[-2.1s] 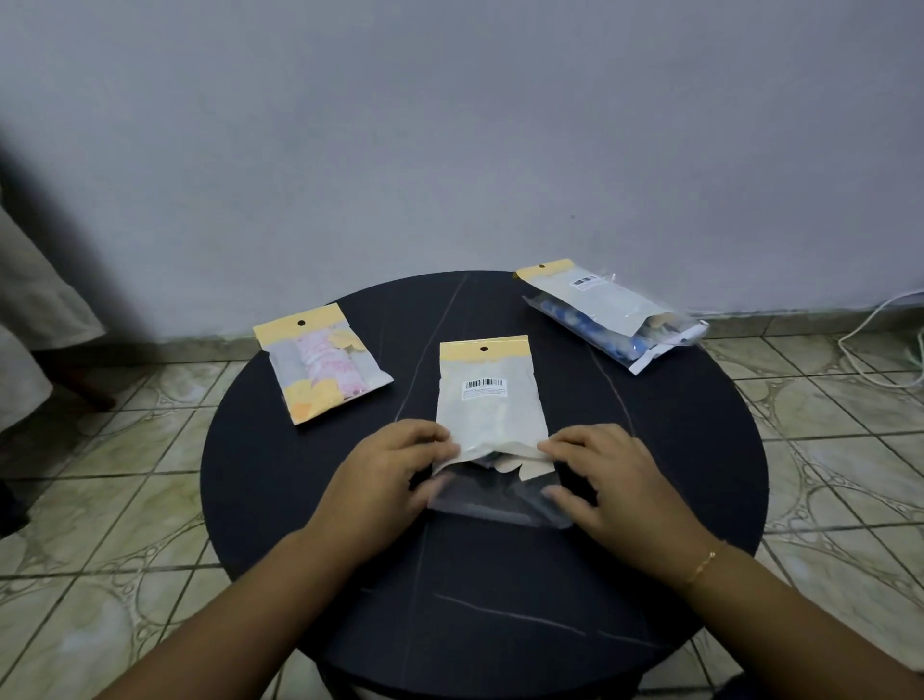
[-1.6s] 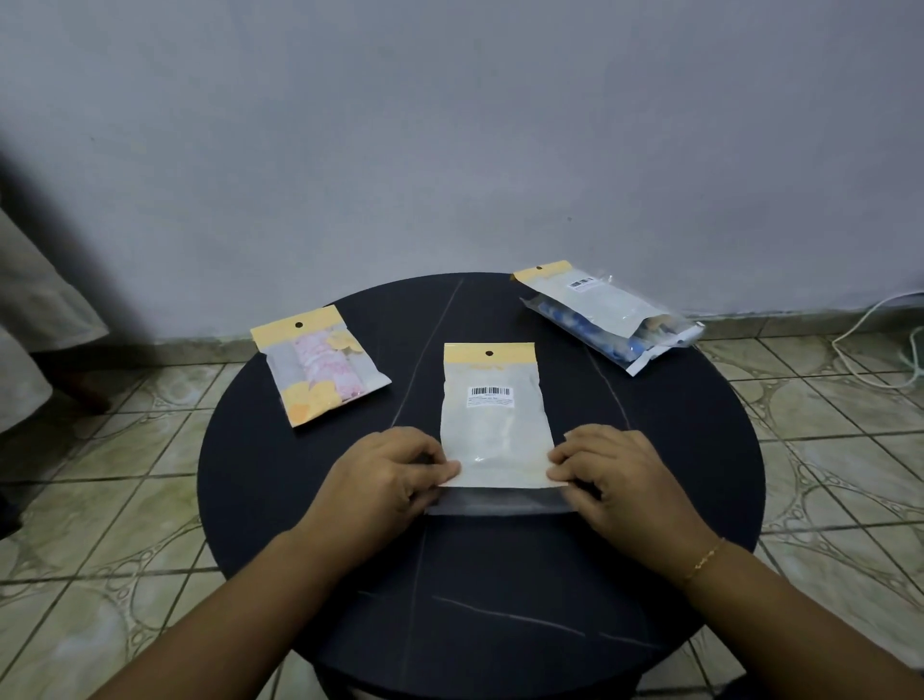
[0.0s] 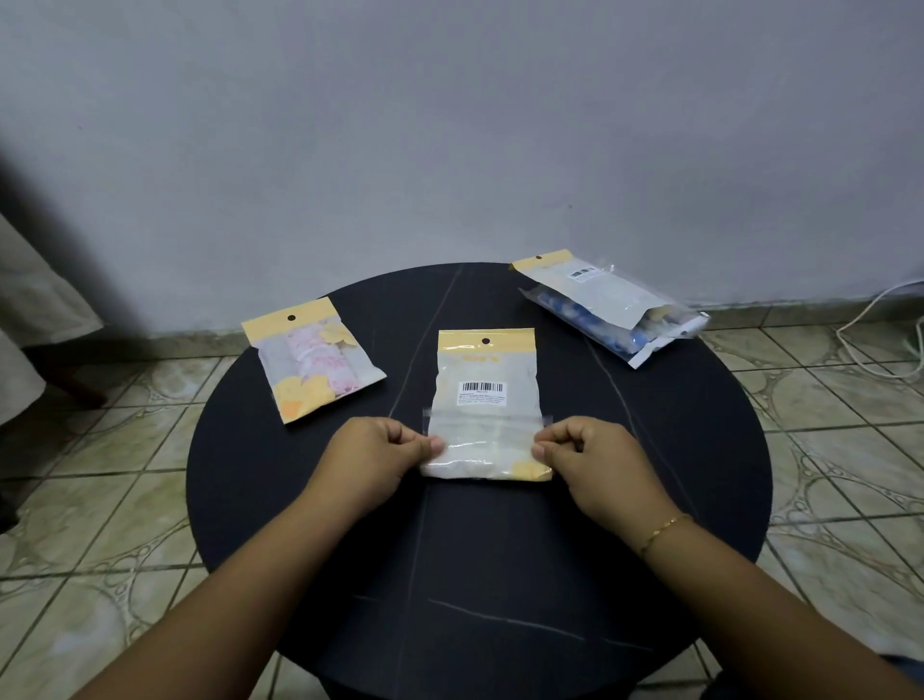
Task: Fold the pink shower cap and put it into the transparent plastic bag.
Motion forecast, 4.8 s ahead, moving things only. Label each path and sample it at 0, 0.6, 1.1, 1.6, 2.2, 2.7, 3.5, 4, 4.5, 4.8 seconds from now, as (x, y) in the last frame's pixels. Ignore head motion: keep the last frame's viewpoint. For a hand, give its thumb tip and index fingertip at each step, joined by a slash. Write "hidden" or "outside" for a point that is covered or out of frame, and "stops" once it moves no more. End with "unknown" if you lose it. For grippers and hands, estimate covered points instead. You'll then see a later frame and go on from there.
yellow-topped packet with pink shower cap: (313, 359) (313, 359) (313, 359) (313, 359) (313, 359) (313, 359) (284, 332) stops
yellow-topped packet with purple shower cap: (488, 406) (485, 404) (466, 395) (468, 396) (516, 387) (489, 390) (383, 336) stops
left hand: (446, 436)/(430, 457) (445, 432)/(418, 439) (474, 459)/(487, 401) (462, 444)/(435, 393) (516, 440)/(513, 384) (459, 415)/(462, 384) (312, 379)/(297, 346) (379, 356)/(361, 310) (542, 388)/(530, 338) (542, 394)/(525, 349)
right hand: (528, 441)/(532, 445) (529, 433)/(512, 424) (483, 461)/(486, 402) (489, 469)/(487, 402) (522, 407)/(546, 390) (488, 429)/(487, 397) (362, 369)/(374, 345) (396, 356)/(413, 315) (600, 371)/(608, 334) (612, 364)/(621, 317)

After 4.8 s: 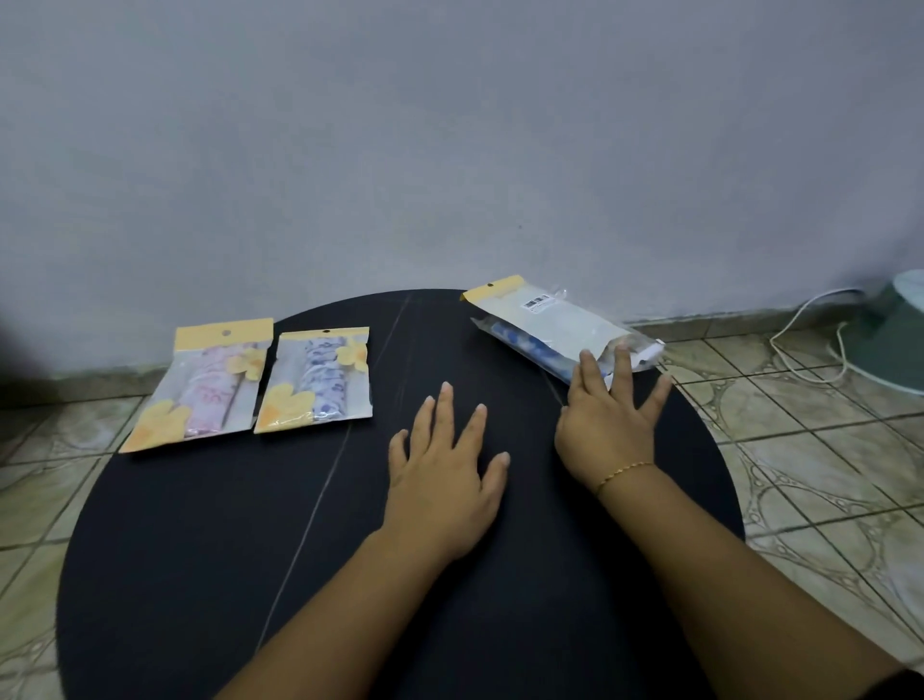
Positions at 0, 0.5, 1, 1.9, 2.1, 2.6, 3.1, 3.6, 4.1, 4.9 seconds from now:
yellow-topped packet with blue shower cap: (553, 319) (520, 330) (455, 397) (470, 445) (473, 444) (491, 446) (477, 438) (471, 459) (474, 454) (473, 450)
left hand: (501, 445)/(480, 392) (474, 432)/(455, 382) (411, 472)/(418, 407) (436, 608)/(468, 576) (437, 605)/(471, 573) (479, 599)/(474, 592) (484, 588)/(486, 580) (451, 579)/(472, 529) (414, 544)/(416, 496) (423, 532)/(429, 519)
right hand: (573, 402)/(579, 351) (502, 436)/(512, 397) (417, 512)/(387, 469) (495, 526)/(490, 452) (474, 524)/(473, 443) (473, 501)/(464, 435) (487, 517)/(480, 500) (581, 482)/(532, 441) (570, 523)/(550, 476) (536, 512)/(529, 513)

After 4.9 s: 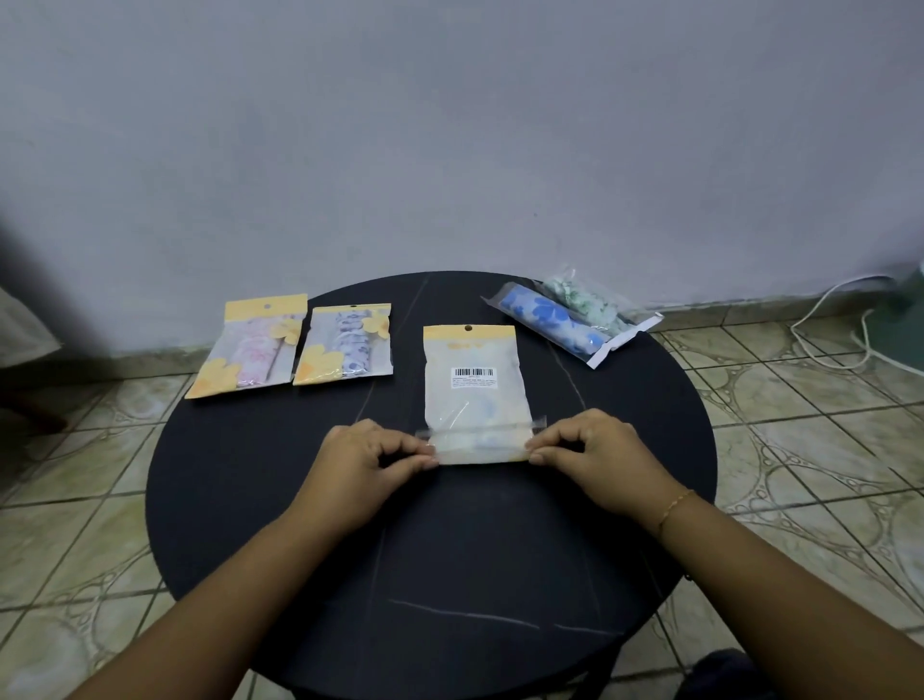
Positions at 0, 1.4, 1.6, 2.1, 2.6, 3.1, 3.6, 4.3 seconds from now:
left hand: (433, 462)/(438, 450) (440, 494)/(432, 489) (436, 486)/(428, 484) (441, 460)/(450, 457) (442, 433)/(412, 473) (453, 429)/(411, 470) (456, 427)/(421, 462) (459, 427)/(455, 379)
right hand: (530, 449)/(524, 449) (529, 477)/(509, 459) (527, 474)/(508, 460) (513, 440)/(517, 452) (517, 435)/(528, 428) (527, 439)/(542, 413) (530, 431)/(554, 402) (536, 448)/(504, 430)

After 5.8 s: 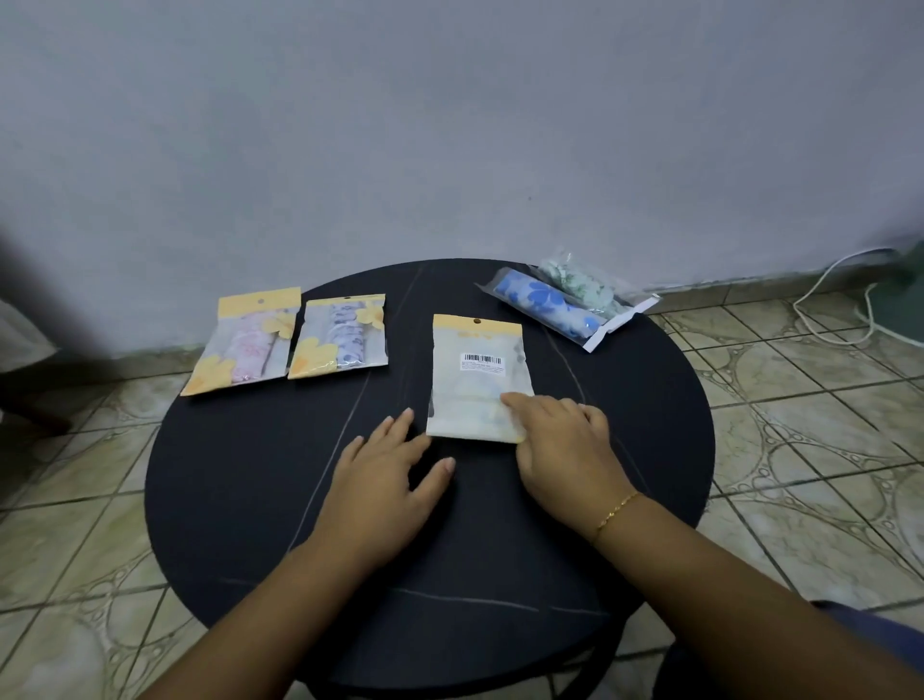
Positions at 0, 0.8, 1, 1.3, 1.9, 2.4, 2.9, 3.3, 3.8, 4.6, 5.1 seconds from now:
yellow-topped packet with blue shower cap: (479, 378) (459, 353) (447, 345) (433, 329) (428, 317) stops
clear bag with blue shower cap: (546, 307) (546, 307) (546, 307) (546, 307) (538, 300) (542, 316) (515, 355) (493, 383) (435, 446) (432, 481) (434, 478)
left hand: (450, 450)/(435, 411) (443, 424)/(466, 398) (388, 398)/(385, 356) (366, 383)/(355, 346) (427, 372)/(413, 326) (474, 386)/(467, 337) (495, 428)/(519, 385) (507, 453)/(474, 424) (364, 455)/(376, 426) (458, 571)/(438, 429) (422, 532)/(417, 434)
right hand: (524, 431)/(499, 385) (471, 420)/(463, 382) (450, 404)/(448, 367) (430, 384)/(433, 349) (483, 346)/(507, 306) (501, 373)/(531, 326) (531, 408)/(504, 365) (542, 423)/(515, 359) (482, 506)/(476, 403) (464, 532)/(446, 501) (516, 497)/(475, 470)

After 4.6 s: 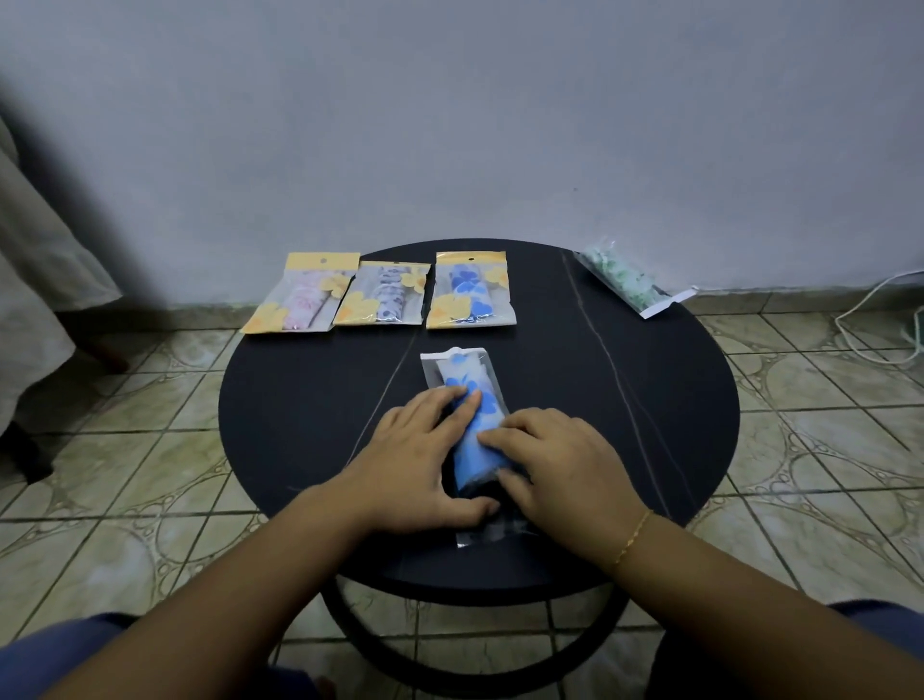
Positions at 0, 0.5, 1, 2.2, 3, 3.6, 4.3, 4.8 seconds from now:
clear bag with blue shower cap: (474, 426) (479, 419) (477, 419) (467, 419) (457, 413) (453, 413) stops
left hand: (493, 501)/(481, 382) (468, 459)/(465, 381) (448, 491)/(446, 475) (435, 499)/(433, 499) (441, 490)/(435, 451) (439, 487)/(449, 447) (427, 488)/(426, 474) (444, 497)/(422, 421)
right hand: (500, 470)/(484, 445) (550, 445)/(515, 417) (530, 496)/(507, 472) (516, 512)/(499, 515) (479, 483)/(498, 457) (486, 472)/(478, 450) (514, 481)/(493, 471) (497, 496)/(490, 439)

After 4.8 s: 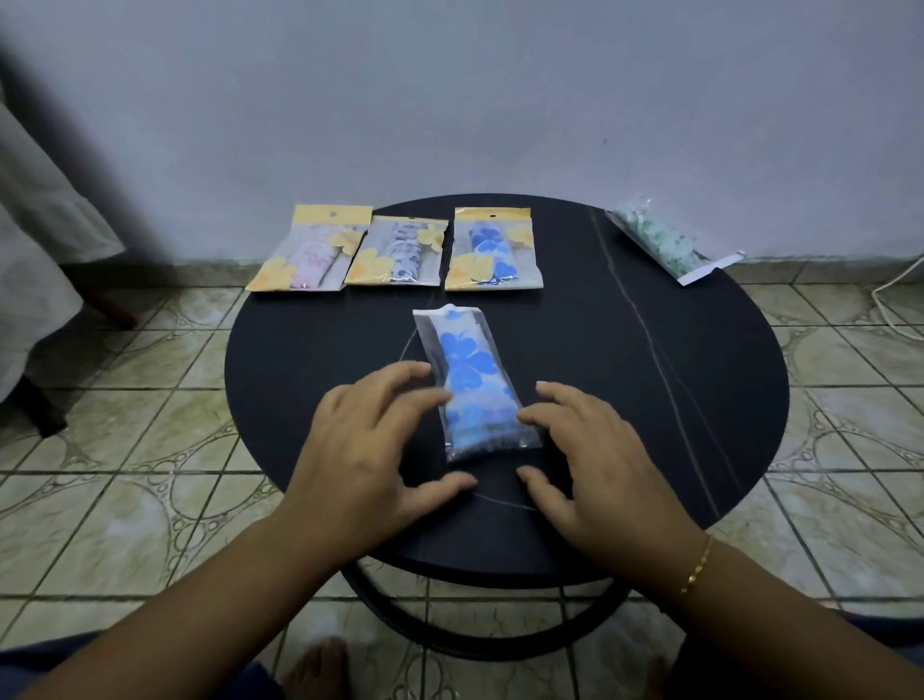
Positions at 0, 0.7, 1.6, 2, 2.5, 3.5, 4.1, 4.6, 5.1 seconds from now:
clear bag with blue shower cap: (474, 382) (515, 328) (608, 301) (576, 254) stops
clear bag with green shower cap: (668, 242) (668, 242) (668, 242) (668, 242) (663, 232) (658, 316) (544, 366) (528, 376) (512, 370)
left hand: (468, 474)/(445, 392) (477, 364)/(434, 309) (570, 309)/(566, 285) (540, 296)/(537, 265) (545, 298)/(537, 254) (557, 392)/(574, 368) (502, 377)/(486, 337) (556, 439)/(526, 333) (544, 447)/(532, 344)
right hand: (525, 474)/(518, 413) (570, 345)/(578, 338) (584, 339)/(594, 305) (565, 298)/(570, 259) (643, 265)/(673, 226) (651, 351)/(626, 331) (623, 356)/(579, 316) (557, 426)/(535, 362) (531, 420)/(517, 373)

